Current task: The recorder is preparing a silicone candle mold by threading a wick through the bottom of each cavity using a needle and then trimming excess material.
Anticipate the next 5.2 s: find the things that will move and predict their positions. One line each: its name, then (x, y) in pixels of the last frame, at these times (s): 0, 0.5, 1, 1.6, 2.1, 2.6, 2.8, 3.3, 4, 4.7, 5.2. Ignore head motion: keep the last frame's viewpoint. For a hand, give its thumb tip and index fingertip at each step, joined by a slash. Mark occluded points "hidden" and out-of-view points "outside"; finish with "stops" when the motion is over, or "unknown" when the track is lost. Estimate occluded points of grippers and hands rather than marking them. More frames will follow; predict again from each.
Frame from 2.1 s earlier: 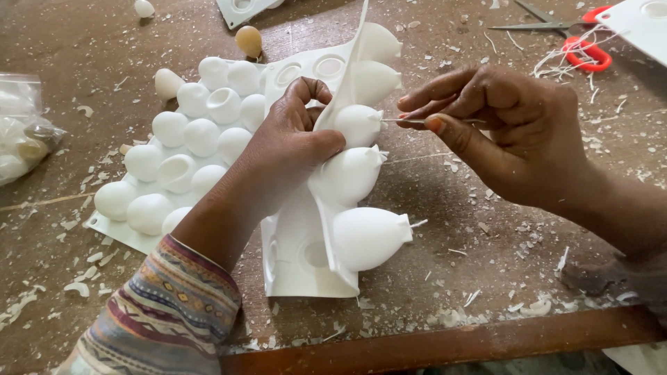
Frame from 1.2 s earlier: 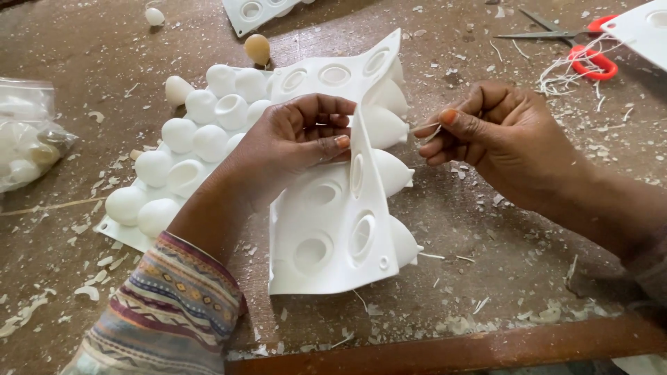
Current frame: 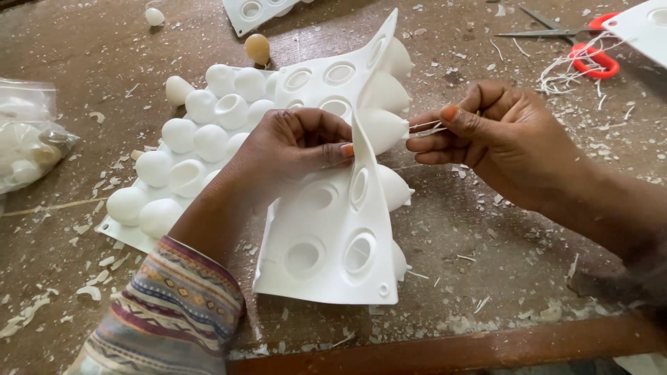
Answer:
long metal needle: hidden hidden hidden hidden hidden (379, 155) (387, 149) (404, 138) (418, 128) (402, 144) (394, 107)
short white wick: (425, 129) (422, 133) (428, 128) (416, 145) hidden hidden hidden hidden hidden hidden hidden
left hand: (350, 151)/(354, 141) (343, 150)/(352, 131) (352, 151)/(357, 141) (354, 154)/(357, 140) (363, 138)/(352, 112) (374, 138)/(386, 65) (379, 142)/(374, 61) (392, 164)/(390, 107) (388, 174)/(389, 121) (415, 178)/(416, 130) (382, 154)/(406, 125)
right hand: (455, 107)/(457, 119) (450, 122)/(453, 131) (455, 110)/(453, 120) (434, 132)/(428, 142) (467, 85)/(447, 110) (391, 149)/(386, 137) (385, 157)/(384, 155) (404, 148)/(405, 149) (443, 98)/(436, 103) (427, 107)/(426, 98) (545, 27)/(542, 27)

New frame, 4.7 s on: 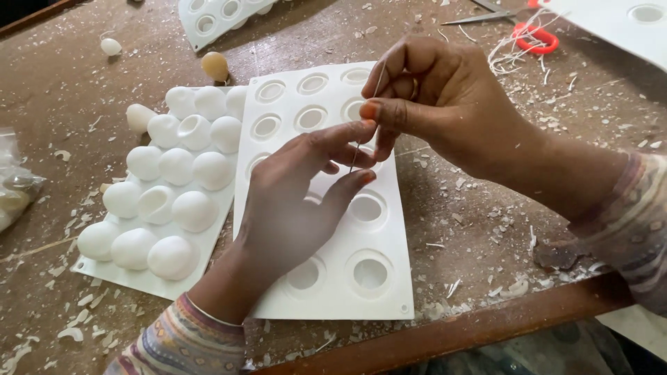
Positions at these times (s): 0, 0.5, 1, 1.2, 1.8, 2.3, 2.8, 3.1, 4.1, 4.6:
long metal needle: (359, 144) (344, 109) (310, 94) (300, 102) (337, 164) (364, 208) (343, 216) (339, 216) (337, 210) (339, 200)
short white wick: hidden (462, 102) (462, 102) (445, 101) (415, 94) (374, 143) (373, 160) (370, 159) (362, 144) (369, 150)
left hand: (373, 175)/(367, 129) (341, 156)/(357, 125) (323, 155)/(345, 123) (333, 160)/(351, 133) (324, 149)/(323, 106) (396, 191)/(377, 155) (374, 173)/(368, 170) (371, 168)/(365, 166) (369, 161)/(364, 157) (371, 163)/(362, 152)
right hand: (375, 105)/(375, 96) (485, 13)/(484, 13) (470, 92)/(465, 88) (447, 109)/(440, 101) (429, 90)/(428, 95) (383, 122)/(376, 129) (434, 56)/(431, 62) (414, 84)/(408, 84) (379, 150)/(370, 151) (377, 155)/(380, 148)

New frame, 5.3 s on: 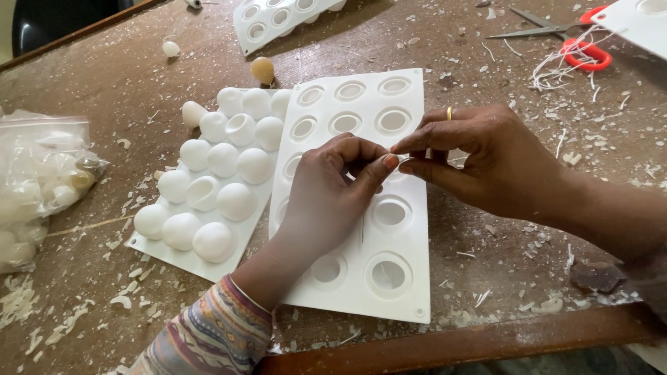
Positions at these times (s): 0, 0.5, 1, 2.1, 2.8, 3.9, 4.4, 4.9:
long metal needle: (363, 214) (369, 208) (357, 221) (400, 180) (401, 180) (403, 181) (391, 169) (386, 182)
left hand: (393, 164)/(386, 164) (397, 164)/(392, 160) (388, 162)/(386, 174) (399, 182)/(384, 120) (398, 184)/(388, 124) (400, 186)/(389, 125) (396, 164)/(397, 150) (387, 159)/(394, 166)
right hand: (408, 168)/(401, 158) (408, 165)/(411, 159) (404, 167)/(404, 162) (412, 145)/(414, 140) (414, 142)/(418, 139) (413, 142)/(418, 139) (410, 156)/(407, 150) (401, 163)/(399, 154)

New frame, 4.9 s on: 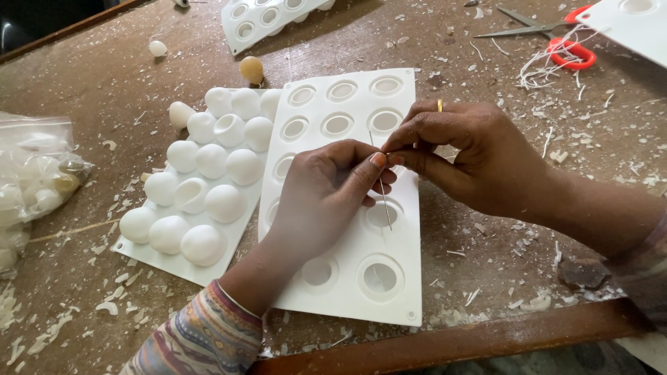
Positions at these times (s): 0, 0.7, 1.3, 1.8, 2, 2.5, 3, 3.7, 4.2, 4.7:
white silicone egg candle mold: (338, 191) (338, 191) (338, 191) (338, 191) (338, 191) (338, 191) (338, 191) (347, 195) (357, 192) (364, 189)
long metal needle: (380, 181) (371, 181) (367, 180) (378, 179) (381, 182) (325, 138) (291, 123) (318, 137) (339, 151) (324, 136)
short white wick: (387, 156) (387, 158) (387, 165) (401, 158) (399, 159) (396, 162) (388, 168) (412, 172) (425, 172) hidden
left hand: (381, 158)/(388, 165) (379, 167)/(382, 165) (384, 174)/(378, 171) (384, 173)/(378, 149) (388, 178)/(383, 142) (322, 125)/(329, 114) (280, 105)/(292, 101) (314, 118)/(326, 116) (339, 133)/(350, 130) (320, 120)/(333, 118)
right hand: (395, 162)/(392, 152) (398, 162)/(389, 154) (395, 169)/(399, 161) (406, 135)/(413, 133) (405, 136)/(413, 133) (415, 116)/(419, 115) (398, 149)/(401, 149) (415, 143)/(418, 142) (425, 136)/(422, 128) (434, 185)/(424, 182)

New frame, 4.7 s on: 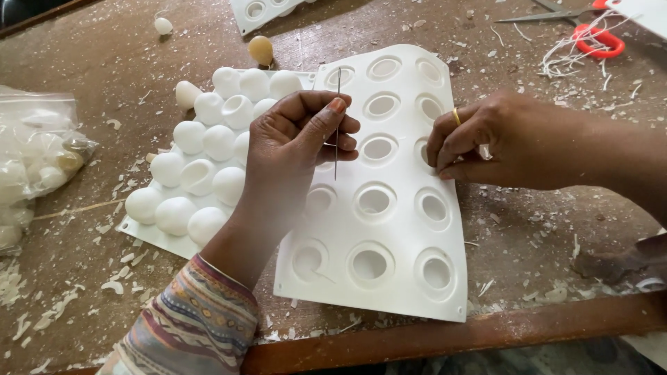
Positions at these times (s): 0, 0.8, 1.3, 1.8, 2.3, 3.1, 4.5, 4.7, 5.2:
white silicone egg candle mold: (375, 179) (356, 179) (371, 185) (384, 194) (394, 194) (400, 197) stops
long metal needle: (338, 123) (307, 116) (304, 134) (329, 140) (339, 115) (380, 171) (402, 159) stops
short white wick: hidden hidden (474, 134) (482, 121) (463, 123) (420, 128) (419, 137) stops
left hand: (335, 106)/(347, 104) (312, 111)/(318, 116) (305, 113)/(311, 113) (331, 144)/(323, 148) (332, 126)/(325, 127) (386, 156)/(388, 112) (390, 184)/(421, 173) (388, 184)/(420, 171) (396, 181)/(423, 166)
right hand: (448, 178)/(437, 174) (475, 99)/(477, 93) (453, 116)/(450, 121) (464, 103)/(459, 106) (472, 68)/(475, 74) (429, 138)/(433, 129) (426, 143)/(433, 133) stops

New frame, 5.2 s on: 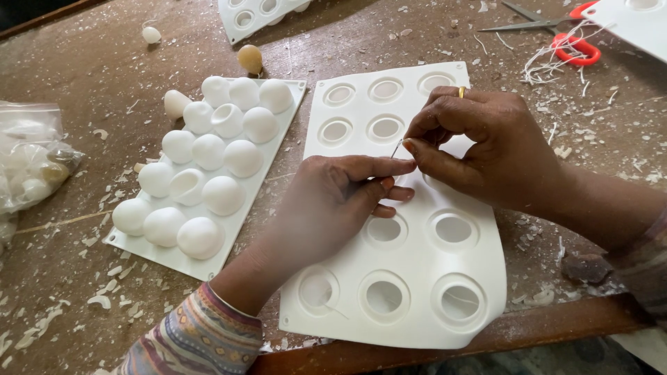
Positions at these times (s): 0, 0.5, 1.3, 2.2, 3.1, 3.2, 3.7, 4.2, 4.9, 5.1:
long metal needle: (392, 158) (389, 154) (371, 156) (364, 164) (371, 152) (375, 152) (382, 156) stops
short white wick: (404, 139) (405, 138) (386, 163) (391, 164) (402, 131) stops
left hand: (383, 184)/(410, 168) (385, 179)/(409, 165) (383, 174)/(388, 173) (383, 173)/(384, 170) (373, 166)/(391, 154) (370, 170)/(393, 155) (379, 165)/(390, 156) stops
right hand: (410, 148)/(417, 139) (414, 147)/(417, 138) (405, 178)/(388, 161) (405, 175)/(389, 156) (411, 138)/(420, 129) stops

